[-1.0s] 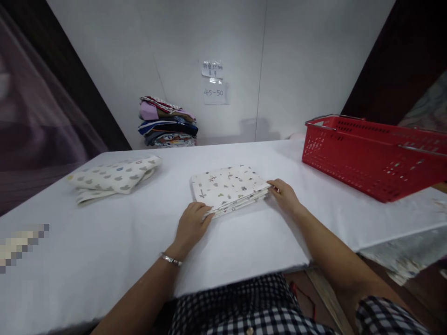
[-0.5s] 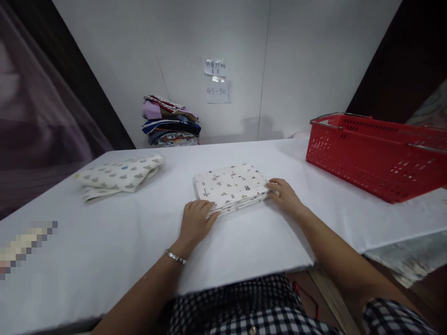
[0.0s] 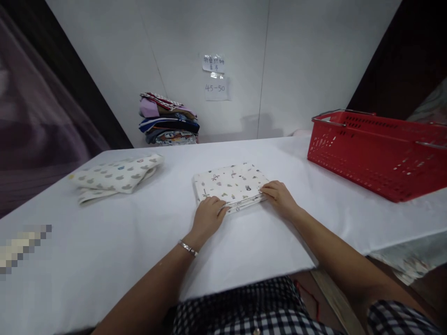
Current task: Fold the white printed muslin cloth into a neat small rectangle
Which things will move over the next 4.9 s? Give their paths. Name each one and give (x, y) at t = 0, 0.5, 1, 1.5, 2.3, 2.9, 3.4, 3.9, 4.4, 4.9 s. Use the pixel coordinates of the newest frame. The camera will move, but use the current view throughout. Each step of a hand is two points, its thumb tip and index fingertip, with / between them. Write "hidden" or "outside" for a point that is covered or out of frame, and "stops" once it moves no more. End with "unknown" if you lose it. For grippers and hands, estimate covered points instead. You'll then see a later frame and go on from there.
left hand: (227, 207)/(226, 207) (227, 208)/(226, 208) (226, 207)/(226, 209) (224, 205)/(224, 208) (224, 204)/(224, 209) (227, 210)/(225, 210) (226, 211)/(225, 209) (226, 212)/(225, 209) (223, 213)/(227, 209) (223, 216)/(228, 212)
right hand: (264, 193)/(258, 192) (263, 195)/(258, 194) (263, 195)/(257, 194) (262, 196)/(257, 194) (263, 194)/(257, 192) (265, 200)/(258, 197) (267, 197)/(259, 191) (269, 189)/(259, 183) (271, 194)/(261, 189) (250, 203)/(241, 190)

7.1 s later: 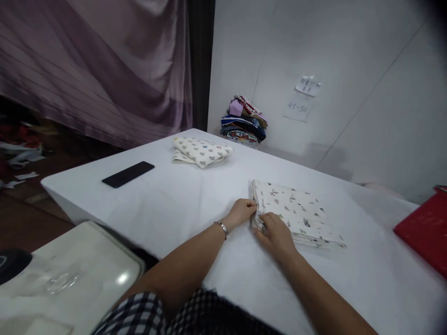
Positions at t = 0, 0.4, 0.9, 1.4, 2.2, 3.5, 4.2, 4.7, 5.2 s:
white muslin cloth with small animal prints: (293, 212) (294, 211) (293, 210) (292, 210) (293, 211) (283, 209) (287, 212) stops
left hand: (255, 209)/(258, 213) (254, 201)/(256, 204) (254, 201)/(253, 205) (253, 196)/(252, 199) (257, 186)/(254, 188) (271, 200)/(269, 191) (275, 220)/(275, 210) (276, 235)/(283, 224) (272, 233)/(281, 223)
right hand: (257, 227)/(258, 222) (264, 222)/(263, 219) (257, 229)/(257, 215) (255, 228)/(256, 214) (253, 229)/(254, 215) (311, 228)/(304, 220) (307, 223)/(306, 212) (309, 209)/(310, 201) (306, 201)/(316, 199)

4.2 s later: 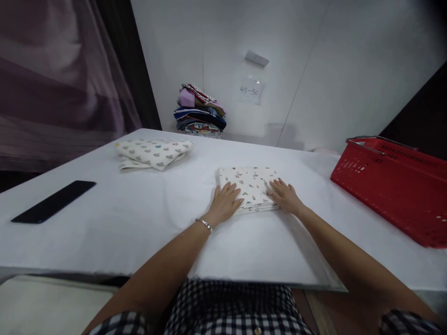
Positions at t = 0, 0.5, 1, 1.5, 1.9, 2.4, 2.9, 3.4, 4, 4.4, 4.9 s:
white muslin cloth with small animal prints: (251, 189) (250, 188) (253, 189) (259, 197) (257, 199) (257, 199) (256, 200) (260, 199) (257, 197) stops
left hand: (242, 199)/(241, 190) (245, 212)/(249, 200) (241, 211)/(247, 200) (224, 201)/(236, 195) (224, 203)/(236, 201) (239, 200)/(236, 205) (241, 200)/(235, 205) (231, 193)/(230, 197) (221, 188)/(215, 192) (219, 187)/(216, 190) (217, 191)/(214, 192)
right hand: (269, 193)/(267, 184) (269, 181)/(270, 174) (267, 175)/(276, 171) (282, 188)/(287, 179) (261, 185)/(261, 177) (233, 175)/(234, 167) (245, 178)/(246, 170) (283, 190)/(285, 183) (267, 202)/(264, 197) (267, 202)/(265, 197) (269, 200)/(267, 193)

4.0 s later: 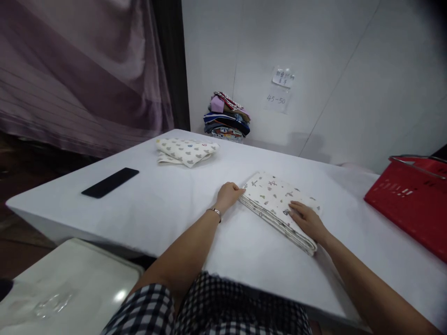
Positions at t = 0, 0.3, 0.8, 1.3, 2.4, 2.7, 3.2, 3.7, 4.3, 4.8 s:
left hand: (244, 190)/(238, 194) (243, 190)/(239, 192) (240, 193)/(236, 194) (239, 191)/(238, 191) (246, 202)/(260, 196) (245, 204)/(259, 199) (244, 204)/(258, 201) (246, 192)/(247, 194) (247, 189)/(239, 185) (243, 183)/(239, 175)

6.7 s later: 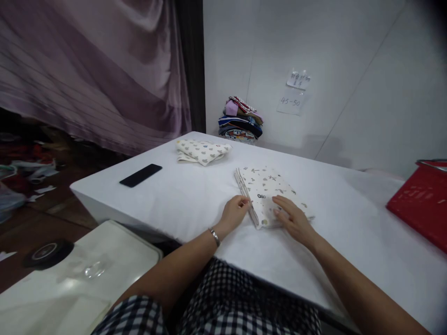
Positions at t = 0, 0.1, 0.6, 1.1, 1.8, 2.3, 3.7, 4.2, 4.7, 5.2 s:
left hand: (250, 206)/(251, 204) (247, 203)/(248, 204) (250, 202)/(249, 205) (250, 201)/(247, 207) (251, 204)/(248, 207) (251, 203)/(251, 206) (249, 196)/(245, 198) (248, 193)/(243, 197) (246, 184)/(243, 187) (245, 181)/(241, 184)
right hand: (277, 211)/(272, 201) (266, 208)/(261, 201) (256, 212)/(258, 210) (261, 209)/(260, 210) (260, 209)/(256, 204) (258, 205)/(256, 205) (258, 206)/(253, 202) (258, 206)/(252, 204) (257, 206)/(250, 205) (252, 177)/(249, 179)

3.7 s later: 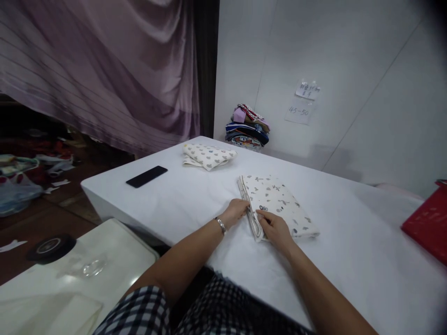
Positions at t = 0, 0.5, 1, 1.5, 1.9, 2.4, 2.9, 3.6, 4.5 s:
white muslin cloth with small animal prints: (275, 206) (275, 206) (274, 206) (268, 207) stops
left hand: (250, 205)/(246, 207) (250, 202)/(245, 205) (248, 192)/(245, 195) (247, 189)/(243, 192) (245, 189)/(243, 193) (245, 189)/(243, 192) (245, 188)/(243, 193) (246, 192)/(245, 195) (245, 193)/(241, 192)
right hand: (259, 216)/(255, 211) (259, 217)/(253, 214) (258, 217)/(251, 214) (255, 186)/(252, 187) (246, 179)/(242, 178) (244, 177)/(242, 177) (242, 178)/(240, 178) (242, 180)/(239, 181) (262, 181)/(264, 176)

